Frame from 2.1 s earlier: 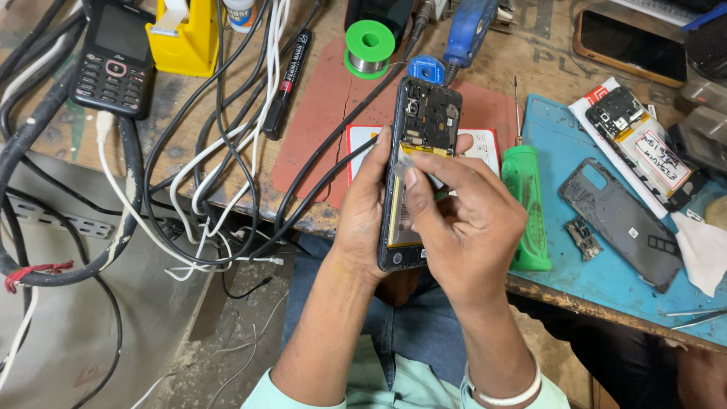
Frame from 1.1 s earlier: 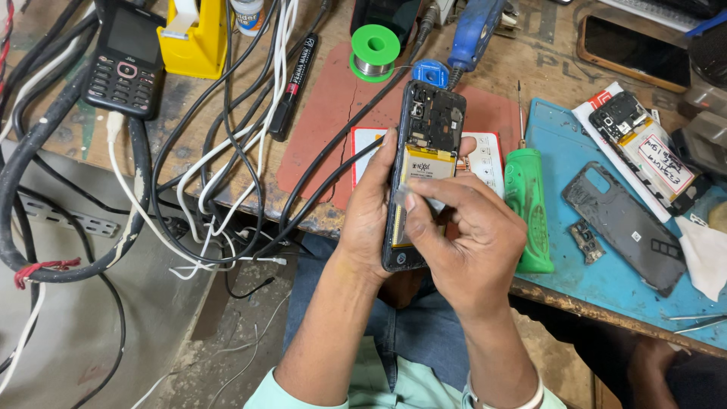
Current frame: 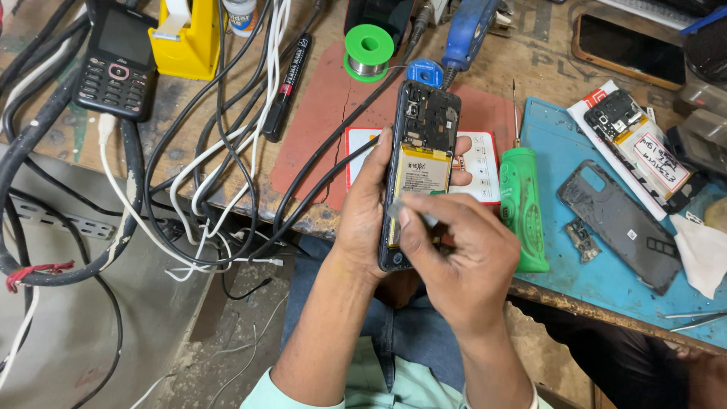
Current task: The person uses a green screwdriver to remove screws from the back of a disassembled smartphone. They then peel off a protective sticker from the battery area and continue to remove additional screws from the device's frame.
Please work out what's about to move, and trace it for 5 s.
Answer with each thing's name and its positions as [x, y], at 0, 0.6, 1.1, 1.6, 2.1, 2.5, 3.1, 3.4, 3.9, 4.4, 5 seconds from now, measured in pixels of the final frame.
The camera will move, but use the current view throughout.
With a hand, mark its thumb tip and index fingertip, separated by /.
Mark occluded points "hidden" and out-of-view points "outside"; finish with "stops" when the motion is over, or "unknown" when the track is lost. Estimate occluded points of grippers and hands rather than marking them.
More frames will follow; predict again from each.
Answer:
small metal scraper blade: [394, 209] [393, 212] [405, 191] [617, 174] [399, 182] [396, 205] [391, 206] [393, 193] [392, 201] [397, 195] [394, 204]
left hand: [378, 132]/[454, 133] [376, 128]/[455, 133] [378, 136]/[449, 136] [381, 139]/[445, 133] [376, 133]/[449, 134] [371, 129]/[448, 127] [360, 128]/[434, 114] [362, 132]/[433, 116] [365, 132]/[433, 119] [365, 135]/[435, 127] [371, 127]/[452, 131]
right hand: [407, 215]/[412, 193] [401, 218]/[408, 198] [413, 205]/[420, 182] [592, 186]/[596, 166] [408, 192]/[415, 171] [402, 212]/[408, 189] [399, 220]/[407, 198] [403, 204]/[412, 180] [400, 212]/[409, 189] [409, 206]/[413, 186] [408, 210]/[410, 190]

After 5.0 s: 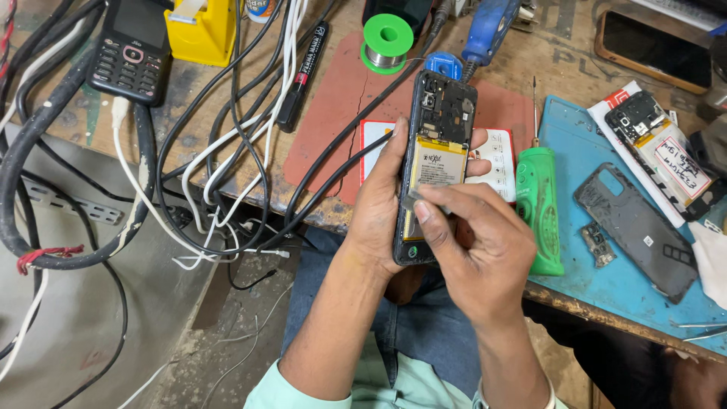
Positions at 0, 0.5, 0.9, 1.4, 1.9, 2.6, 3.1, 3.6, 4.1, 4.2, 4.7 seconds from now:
small metal scraper blade: [412, 200] [410, 190] [399, 219] [404, 218] [406, 212] [405, 203] [622, 238] [545, 255] [567, 190] [452, 190] [412, 216]
left hand: [391, 120]/[476, 127] [390, 119]/[476, 129] [387, 125]/[458, 122] [386, 125]/[462, 124] [385, 126]/[458, 123] [388, 119]/[469, 134] [392, 125]/[463, 121] [397, 130]/[467, 126] [393, 133]/[469, 131] [396, 119]/[491, 141] [391, 123]/[475, 129]
right hand: [427, 207]/[430, 186] [419, 200]/[425, 182] [408, 225]/[414, 205] [417, 223]/[421, 204] [420, 220]/[422, 200] [420, 211]/[422, 191] [572, 224]/[590, 204] [544, 263]/[551, 235] [555, 220]/[589, 175] [456, 205]/[463, 175] [426, 225]/[425, 203]

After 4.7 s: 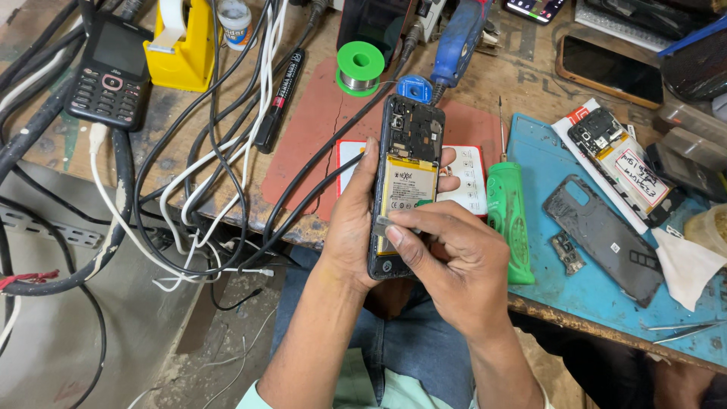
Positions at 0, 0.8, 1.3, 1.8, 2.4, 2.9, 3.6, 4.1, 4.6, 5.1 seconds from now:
opened smartphone with exposed battery: [407, 187] [405, 184] [405, 183] [406, 184] [406, 183] [411, 186] [408, 186] [392, 185] stops
small metal scraper blade: [385, 226] [377, 238] [379, 224] [383, 255] [388, 313] [392, 258] [388, 266] [384, 271] [375, 215] [370, 234]
left hand: [362, 140]/[440, 143] [361, 141]/[427, 138] [362, 133]/[440, 145] [361, 141]/[433, 138] [360, 143]/[429, 132] [365, 142]/[435, 132] [362, 145]/[431, 137] [342, 147]/[409, 127] stops
right hand: [399, 235]/[397, 214] [387, 244]/[390, 223] [395, 235]/[397, 217] [397, 261]/[400, 245] [398, 318]/[411, 306] [400, 275]/[416, 256] [391, 281]/[406, 254] [385, 286]/[400, 264] [381, 226]/[395, 207] [378, 248]/[388, 226]

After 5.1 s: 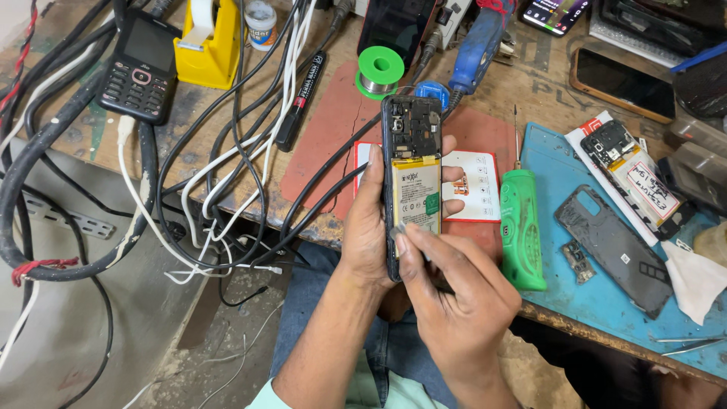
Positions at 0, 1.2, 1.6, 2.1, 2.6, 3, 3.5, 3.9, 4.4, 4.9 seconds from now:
opened smartphone with exposed battery: [413, 187] [401, 184] [402, 187] [429, 176] [410, 171] [424, 168] stops
small metal scraper blade: [399, 232] hidden hidden [566, 233] stops
green electric screwdriver: [521, 225] [522, 225] [562, 249] [570, 260] [572, 267] [467, 339] [431, 370] [405, 381] [396, 389] [431, 383]
left hand: [367, 150]/[437, 134] [344, 152]/[414, 117] [348, 157]/[402, 117] [458, 189]/[449, 166] [415, 191]/[407, 217] [468, 246]/[495, 227] [449, 260]/[476, 289] [413, 257]/[440, 285] [386, 267]/[420, 290] [440, 283]/[470, 284]
right hand: [405, 247]/[416, 225] [493, 232]/[549, 212] [579, 249]/[577, 206] [592, 269]/[589, 222] [591, 274]/[587, 229] [475, 367]/[480, 288] [432, 396]/[438, 341] [400, 384]/[419, 346] [414, 380]/[425, 338] [475, 379]/[478, 331]

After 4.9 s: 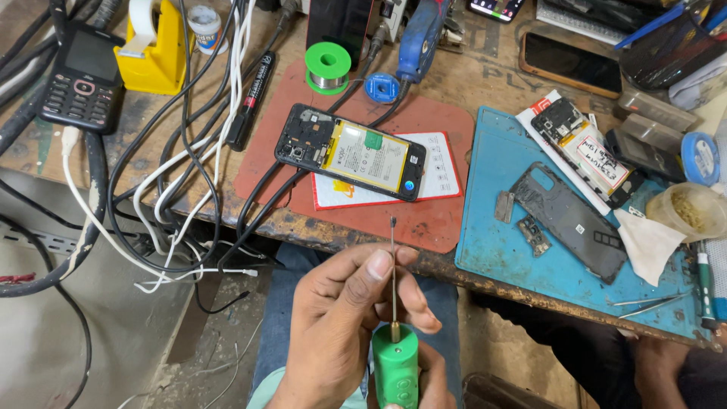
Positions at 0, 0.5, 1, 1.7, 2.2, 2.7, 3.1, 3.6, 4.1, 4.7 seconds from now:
opened smartphone with exposed battery: [351, 152] [351, 152] [351, 152] [351, 152] [348, 148] [352, 145] [365, 77] [384, 49] [387, 73] [342, 86]
green electric screwdriver: [396, 366] [376, 377] [367, 379] [465, 175] [401, 142] [397, 149] [419, 122] [423, 114] [501, 187] [429, 355]
left hand: [376, 260]/[408, 259] [329, 251]/[359, 253] [9, 247]/[77, 249] [246, 292]/[258, 320] [277, 300]/[273, 296] [310, 282]/[315, 268] [286, 153]/[291, 107] [340, 88]/[386, 74] [327, 94]/[398, 86] [307, 113]/[382, 100]
right hand: [436, 358]/[443, 312] [378, 364]/[389, 325] [378, 376]/[386, 339] [422, 212]/[472, 170] [381, 201]/[407, 136] [382, 199]/[405, 133] [386, 166]/[419, 94] [393, 143]/[424, 99] [510, 196]/[491, 169] [429, 361]/[420, 336]

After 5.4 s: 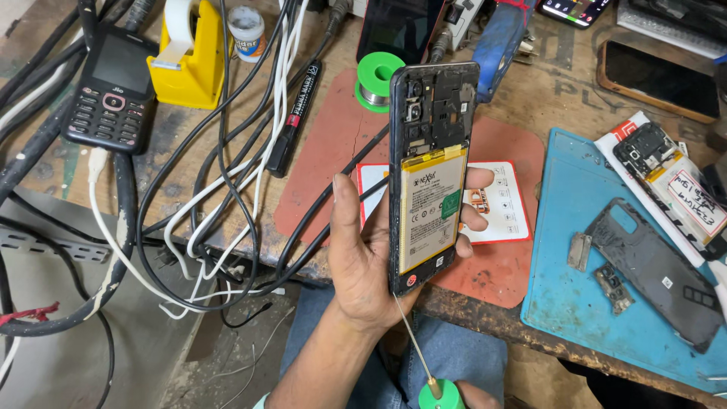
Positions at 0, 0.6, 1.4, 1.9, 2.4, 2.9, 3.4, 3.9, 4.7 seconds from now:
opened smartphone with exposed battery: [431, 180] [440, 186] [437, 191] [413, 192] [417, 190] [431, 195] [434, 200] [436, 205] [441, 217]
green electric screwdriver: [441, 396] [442, 391] [451, 374] [437, 379] [446, 382] [442, 388] [448, 380] [456, 369] [471, 357]
left hand: [328, 181]/[455, 160] [331, 187]/[463, 170] [327, 198]/[459, 169] [363, 226]/[443, 162] [357, 212]/[438, 162] [378, 210]/[457, 177] [395, 200]/[463, 184] [395, 203]/[467, 189] [395, 212]/[467, 182]
right hand: [427, 403]/[421, 368] [426, 398]/[423, 359] [441, 382]/[443, 339] [427, 390]/[430, 343] [427, 394]/[431, 342] [425, 395]/[429, 340] [431, 391]/[438, 335] [444, 383]/[454, 323] [471, 384]/[470, 315]

